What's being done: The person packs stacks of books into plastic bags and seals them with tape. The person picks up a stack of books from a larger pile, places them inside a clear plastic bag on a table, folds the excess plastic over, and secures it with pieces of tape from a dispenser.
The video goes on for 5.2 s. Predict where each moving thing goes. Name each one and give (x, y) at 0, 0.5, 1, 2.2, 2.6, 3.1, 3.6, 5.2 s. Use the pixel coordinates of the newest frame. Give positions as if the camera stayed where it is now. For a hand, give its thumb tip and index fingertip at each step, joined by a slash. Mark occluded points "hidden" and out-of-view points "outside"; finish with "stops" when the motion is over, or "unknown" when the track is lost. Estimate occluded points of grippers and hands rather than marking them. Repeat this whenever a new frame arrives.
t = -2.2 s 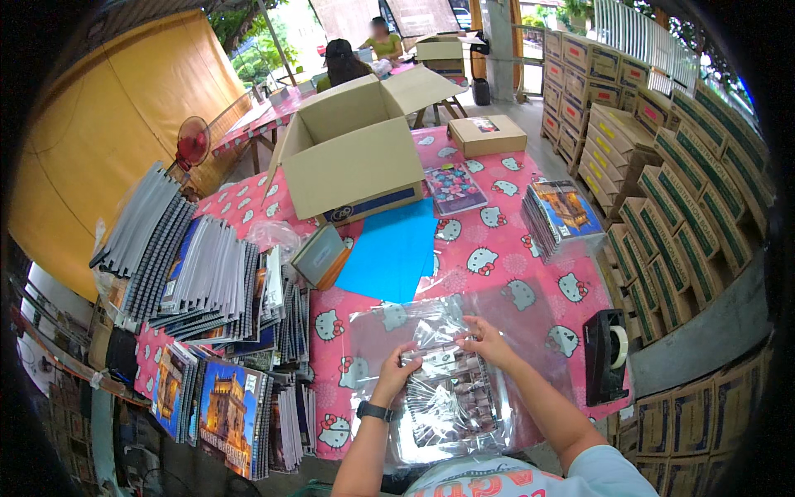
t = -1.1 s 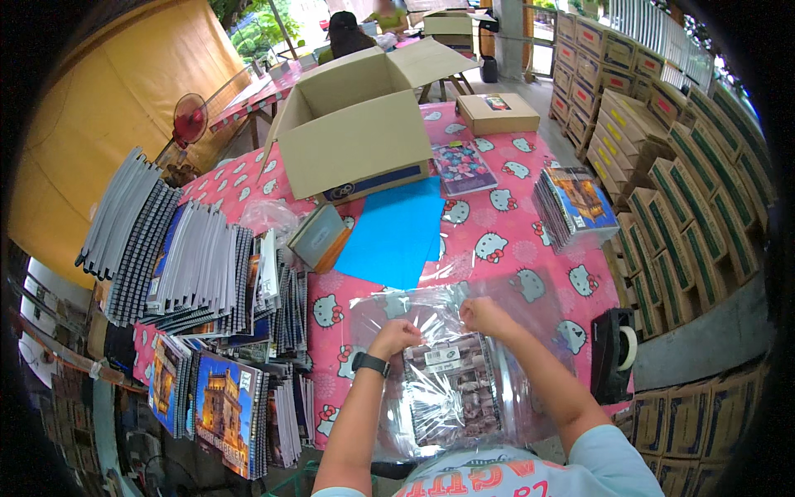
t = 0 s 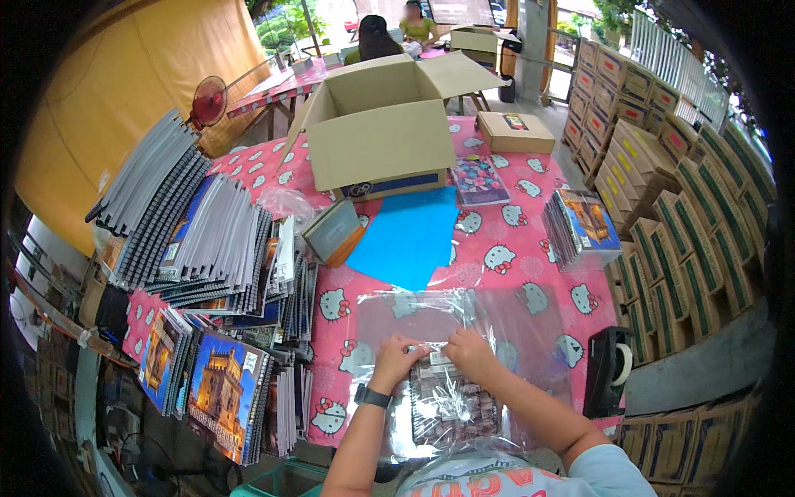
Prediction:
stack of spiral notebooks in a clear plastic bag: (452, 396) (458, 384) (453, 399) (452, 384) (473, 368) (466, 373) (471, 389) (478, 384)
left hand: (425, 351)/(418, 341) (440, 366)/(440, 352) (437, 363)/(438, 354) (413, 377)/(407, 363) (412, 375)/(426, 344) (388, 364)/(425, 343) (452, 421)/(459, 400) (440, 440)/(469, 385)
right hand: (449, 356)/(445, 349) (623, 384)/(623, 383) (613, 417)/(611, 419) (492, 408)/(491, 398) (488, 378)/(503, 329) (485, 391)/(511, 330) (492, 412)/(490, 380) (614, 384)/(612, 391)

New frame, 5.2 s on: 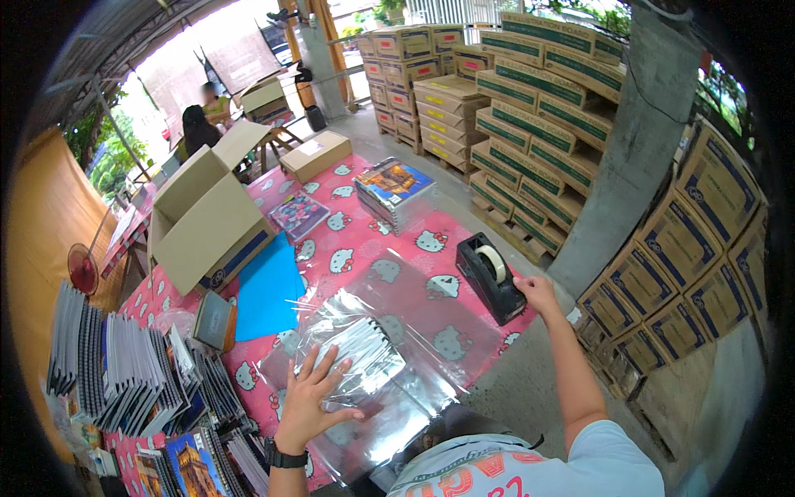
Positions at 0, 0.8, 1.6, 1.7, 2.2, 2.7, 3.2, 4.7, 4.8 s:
stack of spiral notebooks in a clear plastic bag: (356, 358) (338, 367) (341, 360) (341, 356) (348, 361) (354, 361) (345, 363) (357, 370) (356, 366)
piece of clear tape: (512, 280) (326, 341) hidden hidden hidden hidden hidden hidden hidden
left hand: (364, 419)/(350, 363) (368, 413)/(357, 359) (345, 367)/(336, 351) (349, 371)/(333, 357) (329, 355)/(320, 342) (302, 338)/(295, 320) (346, 388)/(330, 353) (376, 407)/(372, 406) (383, 411)/(371, 403)
right hand: (514, 281)/(520, 287) (332, 353)/(344, 348) (358, 333)/(352, 320) (355, 325)/(350, 312) (340, 303)/(334, 293) (356, 337)/(345, 313) (378, 371)/(344, 346) (390, 402)/(390, 393) (388, 400)/(392, 390)

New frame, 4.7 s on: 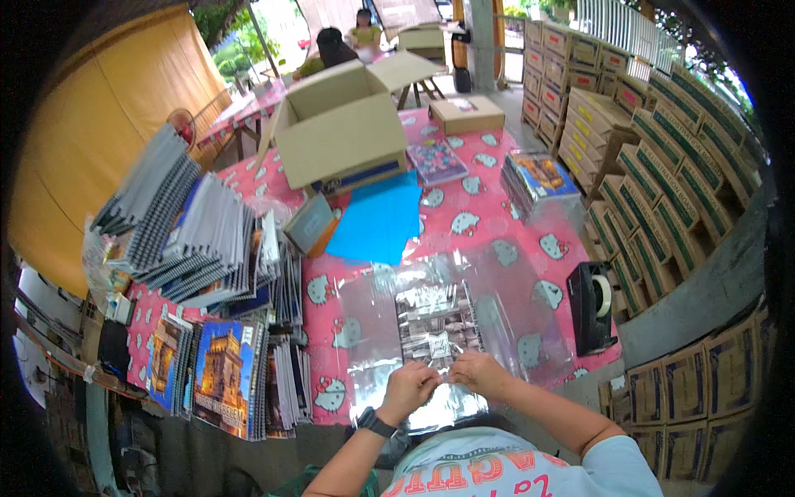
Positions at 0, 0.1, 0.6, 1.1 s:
left hand: (438, 376)/(434, 373) (439, 383)/(431, 370) (432, 370)/(399, 349) (430, 369)/(400, 347)
right hand: (452, 377)/(456, 369) (450, 375)/(458, 367) (591, 332)/(596, 324) (608, 336)/(612, 338)

